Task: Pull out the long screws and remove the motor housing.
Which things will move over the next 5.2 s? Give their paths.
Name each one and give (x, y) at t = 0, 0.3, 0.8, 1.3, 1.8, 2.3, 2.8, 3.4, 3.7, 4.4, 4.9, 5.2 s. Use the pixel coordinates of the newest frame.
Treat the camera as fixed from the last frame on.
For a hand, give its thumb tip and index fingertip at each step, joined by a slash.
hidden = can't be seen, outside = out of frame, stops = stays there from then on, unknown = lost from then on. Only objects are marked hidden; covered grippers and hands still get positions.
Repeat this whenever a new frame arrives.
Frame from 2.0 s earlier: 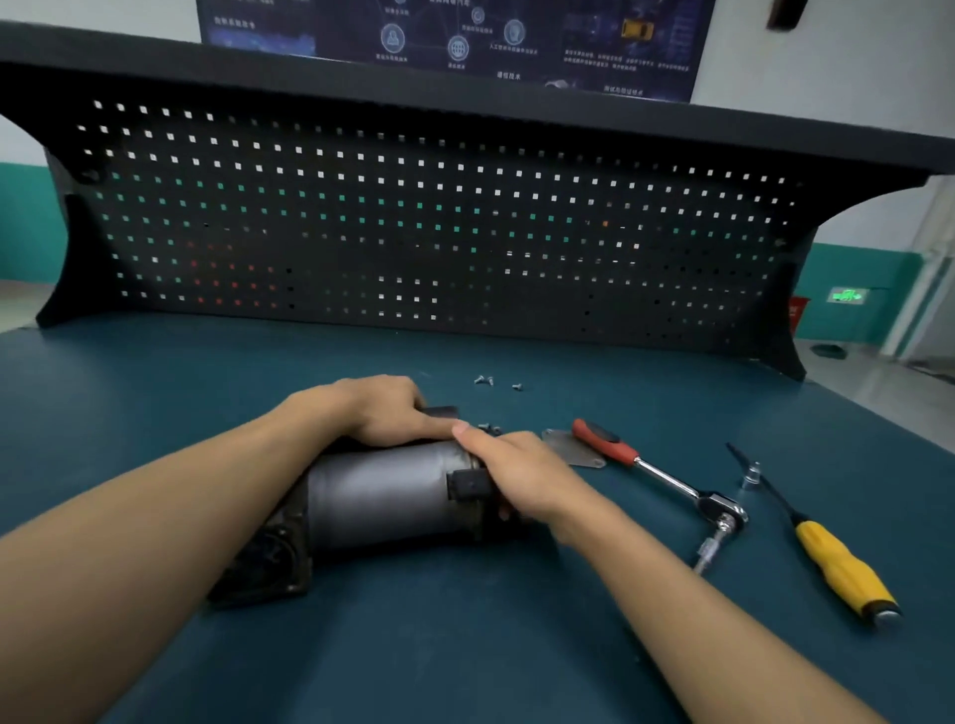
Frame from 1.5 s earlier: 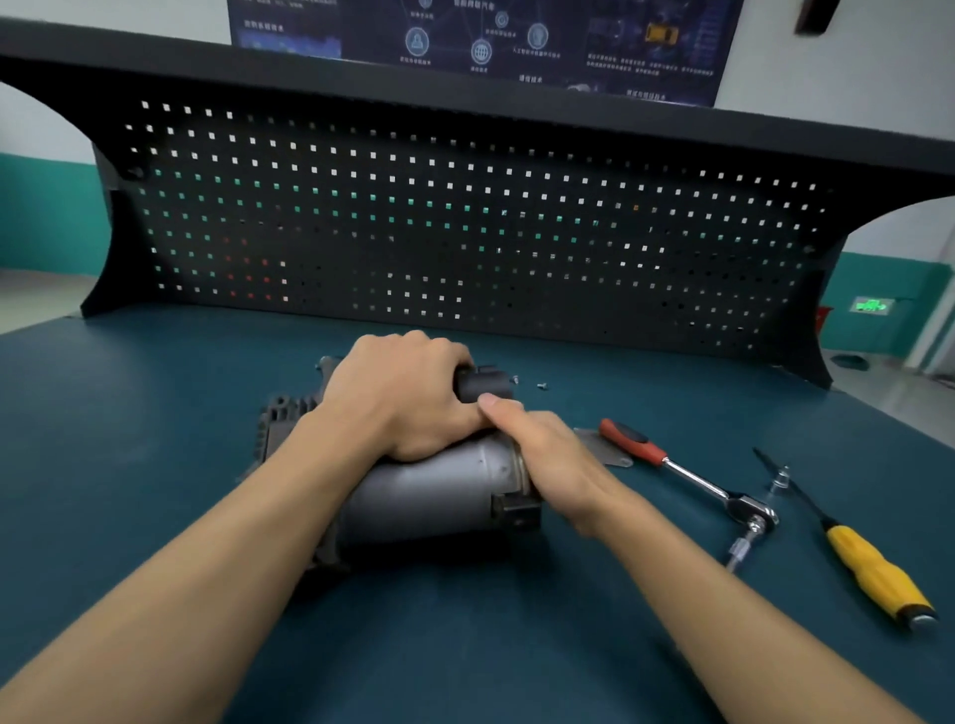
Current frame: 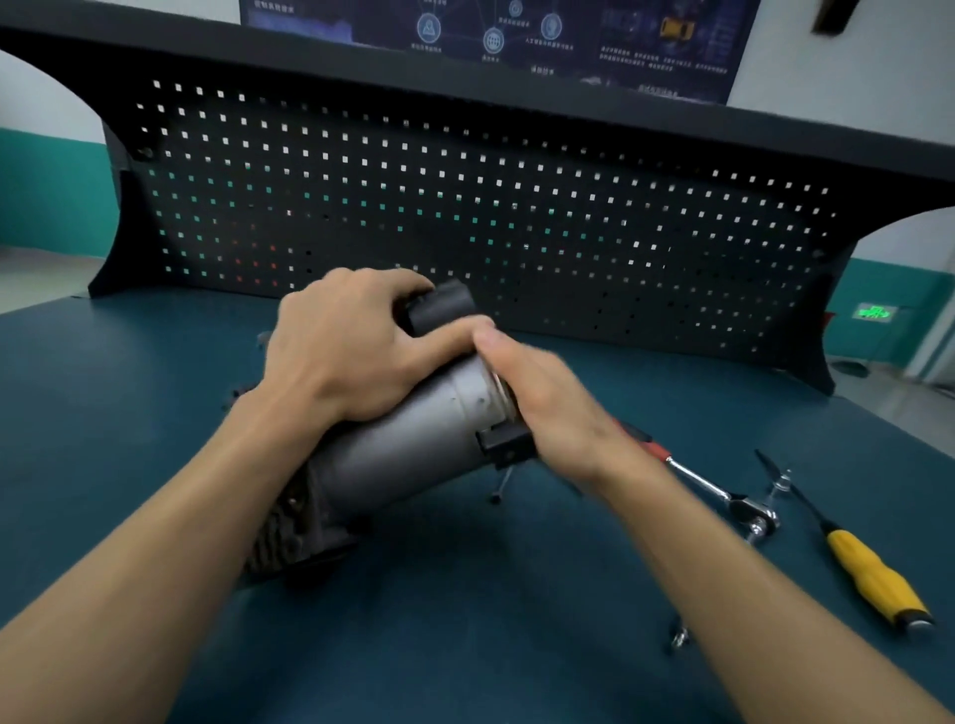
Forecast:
air compressor with silver motor housing: (380, 436) (448, 412) (482, 415) (465, 420) (456, 423) (452, 419) (459, 416) (486, 400) (473, 404) (461, 412) (390, 381) (449, 407)
round metal motor end cap: (507, 396) (527, 318) (566, 329) (539, 310) (678, 248) (566, 416) (531, 469) stops
left hand: (487, 313)/(442, 294) (453, 262)/(426, 266) (503, 236)/(476, 298) (477, 235)/(463, 289) (424, 246)/(464, 280) (416, 242)/(433, 293) (430, 234)/(422, 305) (478, 253)/(478, 273) (383, 345)/(448, 378) (422, 475)/(425, 397) (360, 465)/(347, 364) (425, 512)/(423, 382)
right hand: (464, 329)/(446, 373) (435, 265)/(507, 316) (492, 263)/(521, 347) (470, 284)/(554, 328) (626, 169)/(638, 281) (522, 363)/(546, 412) (510, 375)/(520, 389) (488, 333)/(510, 317) (486, 343)/(497, 326) (533, 297)/(504, 313) (480, 296)/(430, 321) (552, 356)/(494, 347)

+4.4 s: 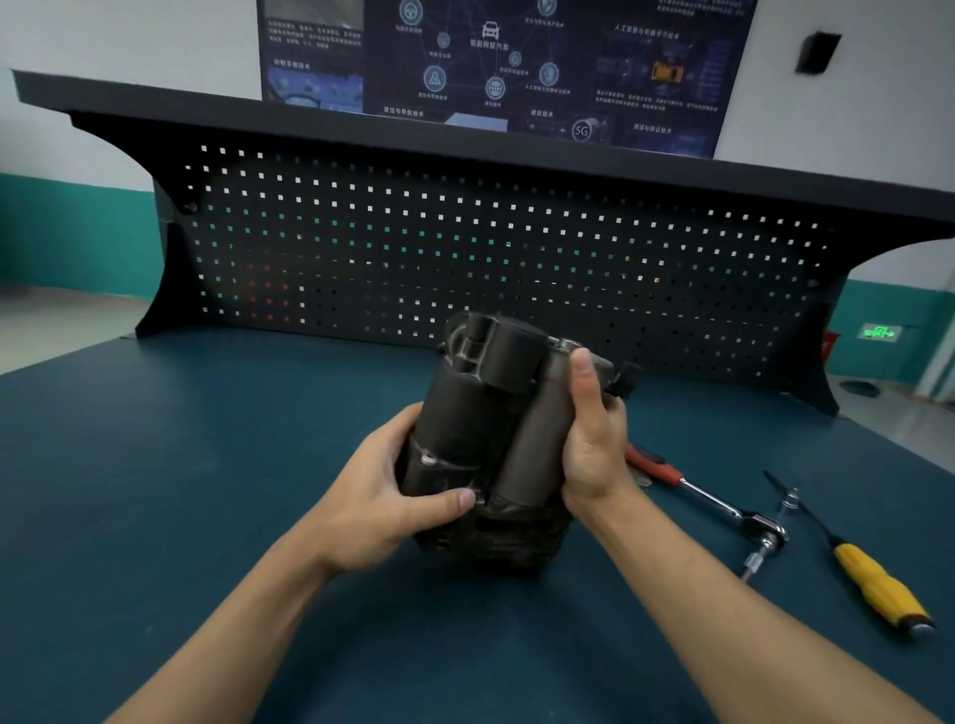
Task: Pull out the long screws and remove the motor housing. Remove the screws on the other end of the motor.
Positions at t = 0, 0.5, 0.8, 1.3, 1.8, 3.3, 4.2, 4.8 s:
air compressor with silver motor housing: (500, 440) (438, 414) (487, 436) (530, 472) (467, 479) (459, 489) stops
red-handled ratchet wrench with extension: (746, 519) (746, 519) (746, 519) (746, 519) (746, 519) (687, 523) (668, 520) (661, 517)
left hand: (469, 496)/(467, 427) (414, 488)/(406, 401) (473, 528)/(467, 415) (541, 543)/(523, 444) (470, 541)/(454, 454) (467, 438)/(476, 445) (476, 440)/(481, 447) (468, 436)/(473, 445)
right hand: (563, 344)/(532, 353) (512, 340)/(468, 361) (574, 389)/(523, 382) (668, 421)/(638, 440) (648, 447)/(676, 432) (673, 472)/(684, 517) (650, 469)/(656, 506) (643, 475)/(645, 504)

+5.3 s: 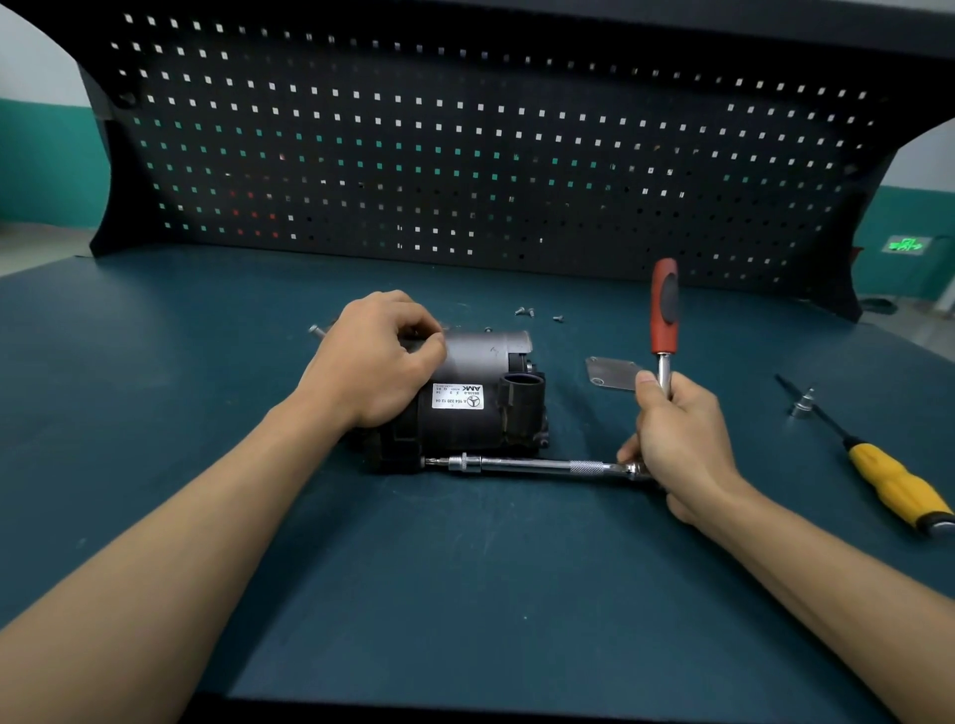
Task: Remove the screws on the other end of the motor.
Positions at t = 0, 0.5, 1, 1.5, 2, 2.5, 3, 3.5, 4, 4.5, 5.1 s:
red-handled ratchet wrench with extension: (662, 418) (674, 421) (674, 425) (651, 427) (655, 410) (716, 404) (734, 383) (689, 410) (659, 416) (674, 426) (675, 427)
left hand: (438, 335)/(446, 344) (439, 333)/(446, 344) (437, 333)/(445, 344) (442, 335)/(449, 345) (435, 332)/(444, 339) (443, 341)/(448, 320) (580, 473)/(546, 446) (579, 453)/(546, 445) (555, 443)/(544, 444) stops
right hand: (644, 375)/(649, 407) (655, 378)/(663, 418) (656, 377)/(664, 416) (625, 389)/(626, 408) (584, 380)/(615, 397) (607, 367)/(667, 420) (631, 336)/(664, 391) (612, 383)/(618, 394) (616, 457)/(616, 439) (619, 458)/(626, 435) (615, 461)/(624, 439)

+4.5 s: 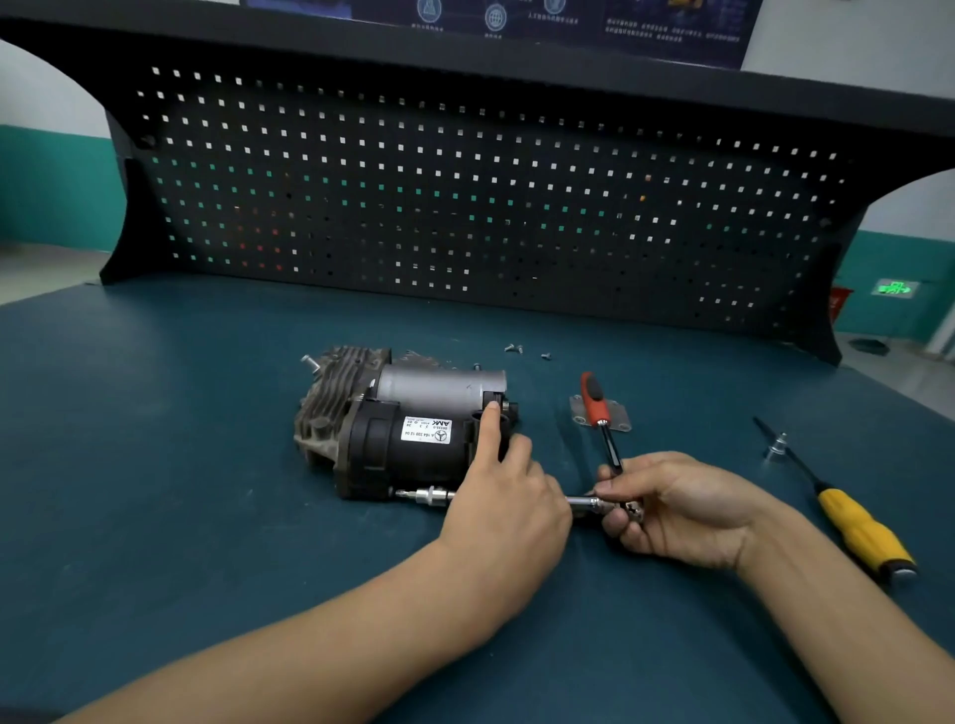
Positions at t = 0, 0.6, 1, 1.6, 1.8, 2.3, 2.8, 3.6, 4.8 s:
red-handled ratchet wrench with extension: (618, 475) (614, 474) (612, 471) (617, 469) (619, 472) (623, 488) (628, 480) (624, 498) (614, 467)
right hand: (591, 498)/(599, 476) (587, 501)/(597, 480) (581, 504)/(594, 477) (575, 524)/(598, 481) (574, 521)/(604, 480) (561, 516)/(599, 506) (567, 514)/(614, 499) (571, 537)/(596, 510) (593, 518)/(588, 477)

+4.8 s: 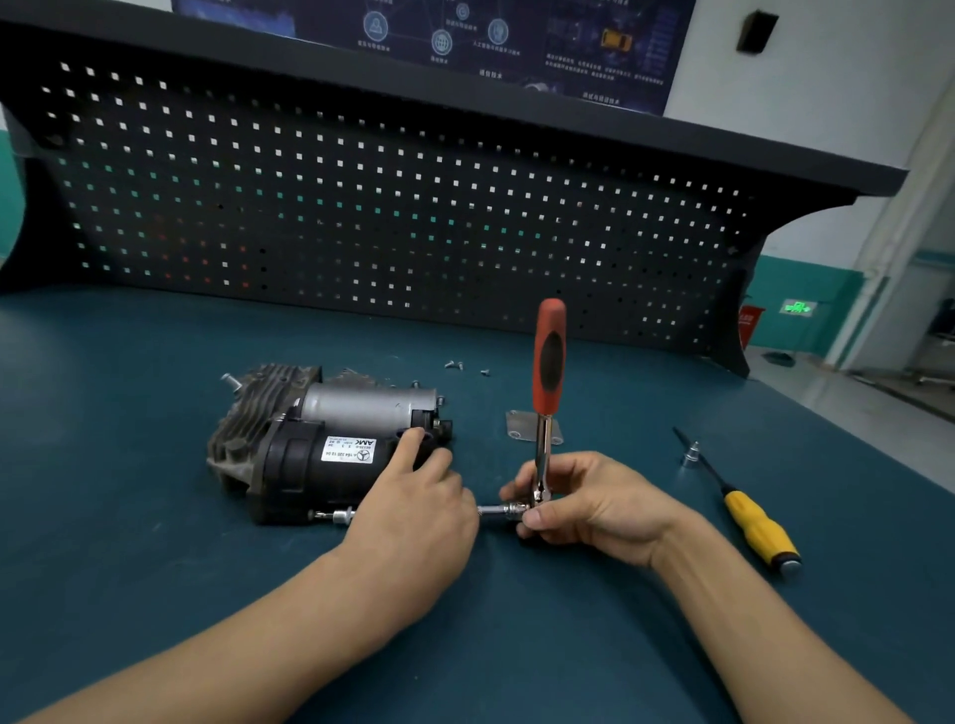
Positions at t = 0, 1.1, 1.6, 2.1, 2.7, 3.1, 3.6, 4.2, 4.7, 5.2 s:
red-handled ratchet wrench with extension: (540, 481) (540, 493) (521, 462) (520, 464) (538, 511) (528, 469) (529, 466) (532, 478) stops
left hand: (457, 493)/(444, 492) (448, 488)/(438, 493) (442, 490)/(431, 501) (437, 495)/(427, 503) (467, 501)/(438, 498) (466, 496)/(437, 498) (463, 499)/(439, 494) (464, 495)/(448, 492) (442, 492)/(430, 501) (462, 513)/(473, 468)
right hand: (521, 531)/(516, 491) (485, 498)/(500, 486) (489, 429)/(504, 468) (486, 428)/(514, 467) (498, 477)/(530, 510) (494, 423)/(510, 477) (491, 409)/(521, 463) (505, 423)/(534, 488) (511, 397)/(526, 455) (501, 405)/(521, 453)

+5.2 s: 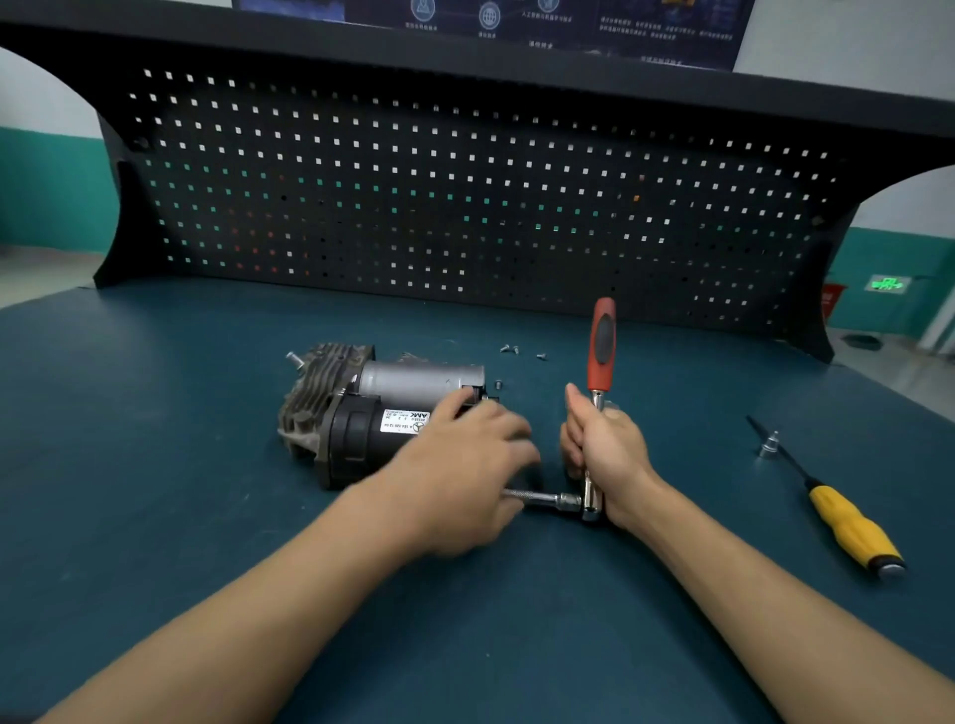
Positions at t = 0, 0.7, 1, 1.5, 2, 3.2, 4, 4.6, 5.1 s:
air compressor with silver motor housing: (382, 412) (398, 416) (389, 407) (402, 435) (399, 429) (401, 433) (408, 419) (404, 415) (415, 413)
red-handled ratchet wrench with extension: (594, 463) (646, 466) (675, 452) (731, 466) (788, 433) (694, 348) (651, 348) (658, 339) (663, 357)
left hand: (527, 497)/(536, 452) (449, 476)/(452, 415) (421, 451)/(441, 405) (503, 392)/(493, 406) (432, 363)/(431, 342) (442, 380)/(447, 338) (445, 364)/(454, 333) (453, 355)/(461, 323) (530, 360)/(534, 321)
right hand: (563, 390)/(586, 439) (615, 381)/(648, 437) (650, 365)/(684, 423) (689, 377)/(731, 427) (720, 339)/(756, 371) (657, 246)/(700, 309) (608, 280)/(647, 305) (661, 230)/(673, 309) (672, 254)/(677, 334)

